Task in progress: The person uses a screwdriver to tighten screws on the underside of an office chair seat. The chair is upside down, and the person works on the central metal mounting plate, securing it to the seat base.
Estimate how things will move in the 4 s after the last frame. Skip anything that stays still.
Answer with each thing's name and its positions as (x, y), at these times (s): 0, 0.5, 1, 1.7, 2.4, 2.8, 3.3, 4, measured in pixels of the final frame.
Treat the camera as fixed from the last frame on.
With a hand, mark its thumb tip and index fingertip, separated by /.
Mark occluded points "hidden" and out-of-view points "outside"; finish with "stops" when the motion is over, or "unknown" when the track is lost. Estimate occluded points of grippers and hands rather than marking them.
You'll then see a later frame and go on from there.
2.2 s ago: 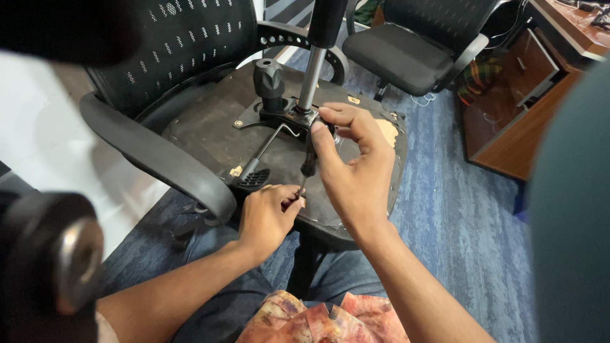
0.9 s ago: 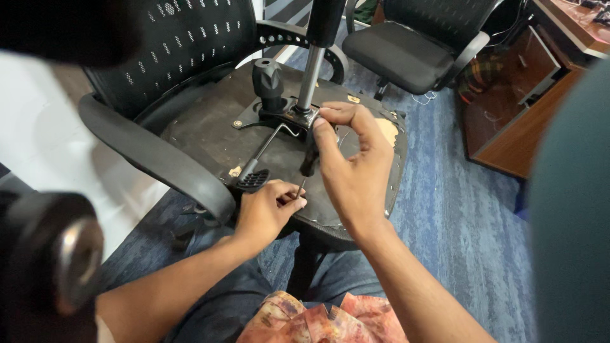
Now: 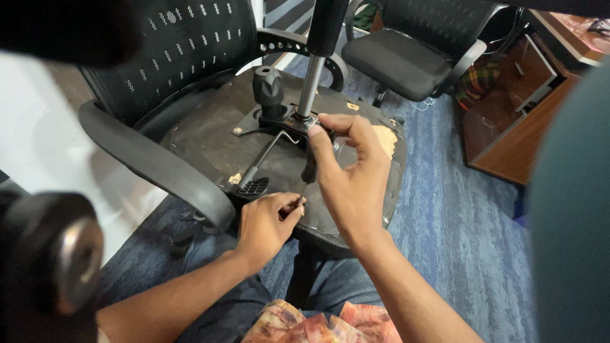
black-handled screwdriver: (310, 167) (310, 167) (308, 170) (309, 172) (303, 177) (303, 179) stops
left hand: (302, 208)/(300, 200) (301, 207)/(297, 197) (301, 208)/(297, 201) (299, 208)/(293, 203) (301, 207)/(298, 201) (301, 206)/(300, 199) (299, 207)/(299, 202) (296, 219)/(291, 203)
right hand: (314, 128)/(321, 120) (319, 131)/(324, 125) (312, 135)/(321, 128) (312, 139)/(328, 132) (297, 151)/(315, 132) (295, 149)/(322, 136) (295, 151)/(322, 136) (293, 150)/(313, 132)

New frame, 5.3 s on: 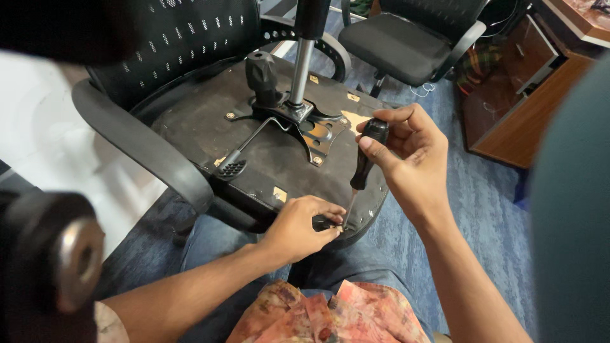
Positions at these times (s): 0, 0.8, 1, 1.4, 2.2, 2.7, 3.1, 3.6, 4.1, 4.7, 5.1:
black-handled screwdriver: (363, 170) (359, 177) (355, 178) (355, 180) (366, 176) (354, 178) (352, 177) (356, 183) (360, 186) (355, 182) (351, 191)
left hand: (339, 230)/(343, 211) (337, 232)/(339, 217) (337, 229)/(339, 217) (339, 230)/(340, 217) (341, 233)/(340, 221) (341, 236)/(337, 228) (341, 232)/(344, 220) (341, 234)/(337, 224) (338, 233)/(339, 218) (339, 239)/(335, 224) (339, 235)/(339, 225)
right hand: (363, 140)/(376, 119) (349, 138)/(379, 135) (344, 141)/(373, 137) (350, 136)/(374, 137) (380, 136)/(381, 135) (358, 142)/(366, 133) (354, 137)/(366, 135) (361, 144)/(373, 146) (364, 142)/(383, 146) (363, 146)/(374, 130) (348, 158)/(366, 151)

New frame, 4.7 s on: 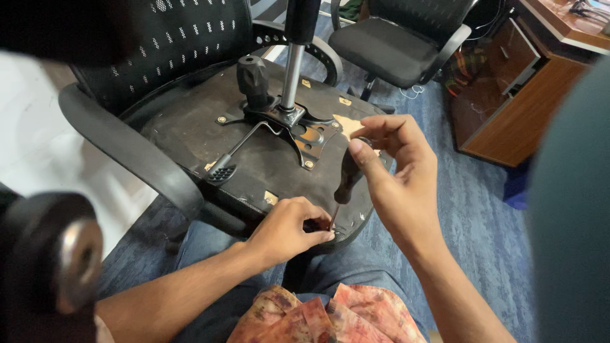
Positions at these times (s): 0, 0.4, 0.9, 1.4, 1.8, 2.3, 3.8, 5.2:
black-handled screwdriver: (347, 181) (343, 190) (352, 188) (350, 194) (344, 195) (345, 192) (346, 189) (351, 182)
left hand: (332, 239)/(329, 225) (332, 235)/(332, 225) (334, 236)/(335, 226) (330, 238)/(331, 227) (330, 237)/(334, 229) (332, 232)/(326, 226) stops
right hand: (354, 146)/(364, 130) (339, 158)/(357, 150) (355, 149)/(373, 150) (349, 155)/(375, 158) (348, 155)/(369, 161) (349, 161)/(359, 154) (351, 160)/(361, 152) (359, 154)/(368, 142)

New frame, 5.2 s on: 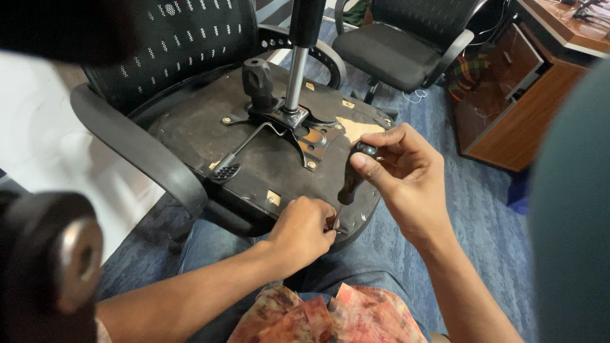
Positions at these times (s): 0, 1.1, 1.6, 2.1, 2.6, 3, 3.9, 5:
black-handled screwdriver: (351, 185) (346, 181) (343, 184) (340, 185) (342, 183) (340, 184) (343, 180) (338, 186)
right hand: (359, 158)/(367, 146) (358, 156)/(356, 137) (343, 159)/(356, 144) (338, 162)/(350, 143) (343, 158)/(356, 142) (343, 159)/(352, 139) (344, 153)/(353, 135) (335, 159)/(356, 149)

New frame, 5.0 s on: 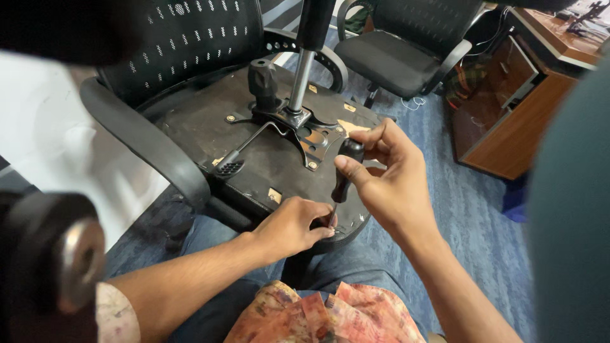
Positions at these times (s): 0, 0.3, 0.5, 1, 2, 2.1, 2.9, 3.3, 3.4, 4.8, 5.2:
black-handled screwdriver: (341, 185) (344, 192) (344, 193) (346, 194) (382, 153) (378, 154) (377, 148) (372, 146) (371, 145) (330, 131) (331, 134)
black office chair with torn seat underside: (268, 132) (268, 132) (268, 132) (268, 132) (267, 133) (270, 132) (274, 134) (280, 128) (281, 126) (276, 133) (276, 133)
left hand: (332, 234)/(330, 226) (330, 238)/(329, 228) (329, 238)/(329, 228) (326, 240)/(327, 231) (337, 246)/(341, 193) (335, 246)/(339, 194) (234, 266)/(274, 225) (336, 253)/(333, 185) (326, 251)/(328, 188) (318, 176)/(313, 166) (318, 178)/(310, 173)
right hand: (339, 158)/(360, 149) (343, 161)/(366, 151) (347, 161)/(371, 154) (349, 162)/(379, 157) (393, 123)/(416, 114) (389, 125)/(410, 115) (391, 120)/(411, 109) (382, 118)/(401, 108) (381, 120)/(399, 109) (340, 114)/(334, 92) (329, 106)/(339, 94)

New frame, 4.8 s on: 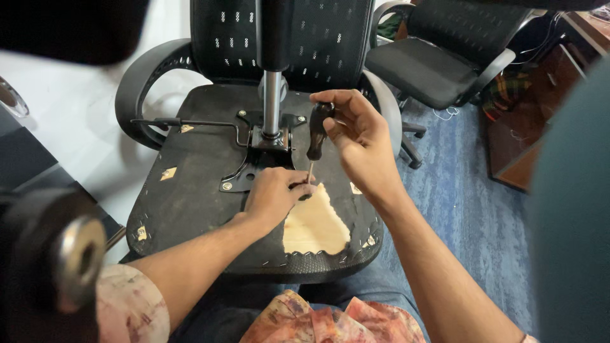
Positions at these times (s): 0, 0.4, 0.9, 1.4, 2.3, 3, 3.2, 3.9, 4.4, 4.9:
right hand: (328, 126)/(320, 102) (316, 117)/(327, 104) (312, 119)/(325, 103) (316, 114)/(326, 100) (322, 115)/(332, 106) (333, 104)/(337, 95) (335, 105)/(336, 108) (333, 106)/(331, 100) (340, 106)/(337, 101) (333, 112)/(329, 106)

